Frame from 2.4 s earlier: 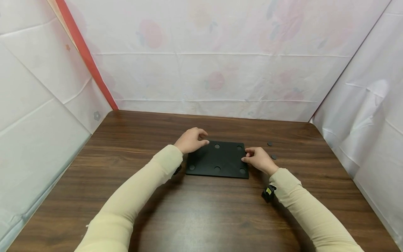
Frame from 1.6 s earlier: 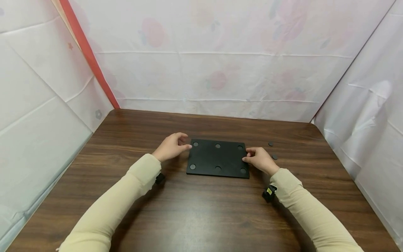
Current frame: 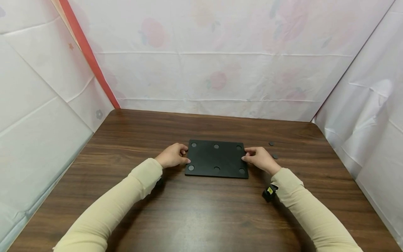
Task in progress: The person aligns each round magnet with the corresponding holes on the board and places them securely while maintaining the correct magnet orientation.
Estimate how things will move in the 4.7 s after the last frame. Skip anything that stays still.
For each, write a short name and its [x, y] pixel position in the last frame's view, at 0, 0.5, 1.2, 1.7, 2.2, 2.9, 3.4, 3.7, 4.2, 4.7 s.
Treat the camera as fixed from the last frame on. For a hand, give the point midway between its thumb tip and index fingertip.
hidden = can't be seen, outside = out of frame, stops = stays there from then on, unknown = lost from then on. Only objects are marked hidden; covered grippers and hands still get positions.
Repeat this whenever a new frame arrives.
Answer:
right hand: [239, 154] [244, 147] [260, 143] [258, 147] [257, 151] [256, 153] [256, 153] [256, 153] [255, 153] [251, 152]

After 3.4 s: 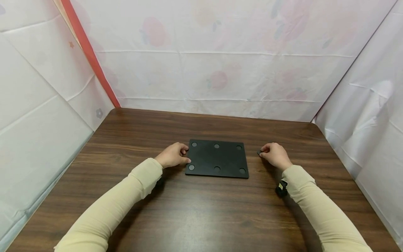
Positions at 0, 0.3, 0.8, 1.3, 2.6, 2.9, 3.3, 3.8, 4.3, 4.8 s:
small round dark magnet: [259, 152] [259, 153] [257, 153] [254, 153] [225, 157] [220, 163] [218, 168] stops
right hand: [256, 153] [256, 153] [256, 153] [251, 152] [221, 160] [217, 165] [214, 170] stops

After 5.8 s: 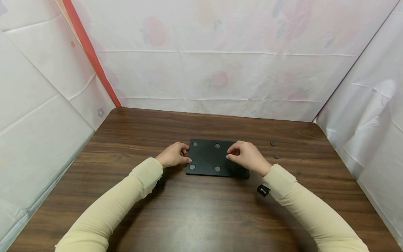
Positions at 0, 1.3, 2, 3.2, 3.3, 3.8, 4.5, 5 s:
small round dark magnet: [276, 156] [276, 156] [276, 156] [276, 156] [276, 155] [277, 156] [274, 156] [268, 150]
right hand: [222, 157] [270, 146] [275, 152] [272, 157] [272, 157] [273, 157] [272, 156] [265, 151]

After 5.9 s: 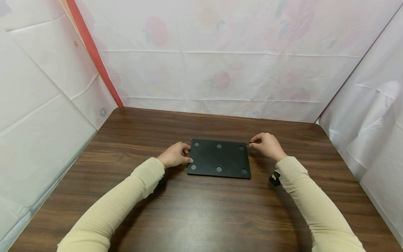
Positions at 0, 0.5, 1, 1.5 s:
small round dark magnet: [249, 144] [243, 145] stops
right hand: [246, 145] [239, 146] stops

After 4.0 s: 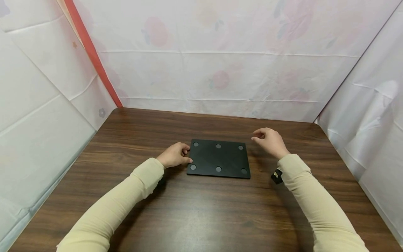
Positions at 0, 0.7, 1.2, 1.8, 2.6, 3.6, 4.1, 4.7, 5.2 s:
small round dark magnet: [273, 144] [273, 144] [273, 144] [273, 144] [273, 144] [271, 145] [265, 144] [253, 153] [245, 166]
right hand: [248, 137] [262, 134] [269, 136] [270, 141] [270, 143] [268, 144] [262, 144] [249, 156] [241, 168]

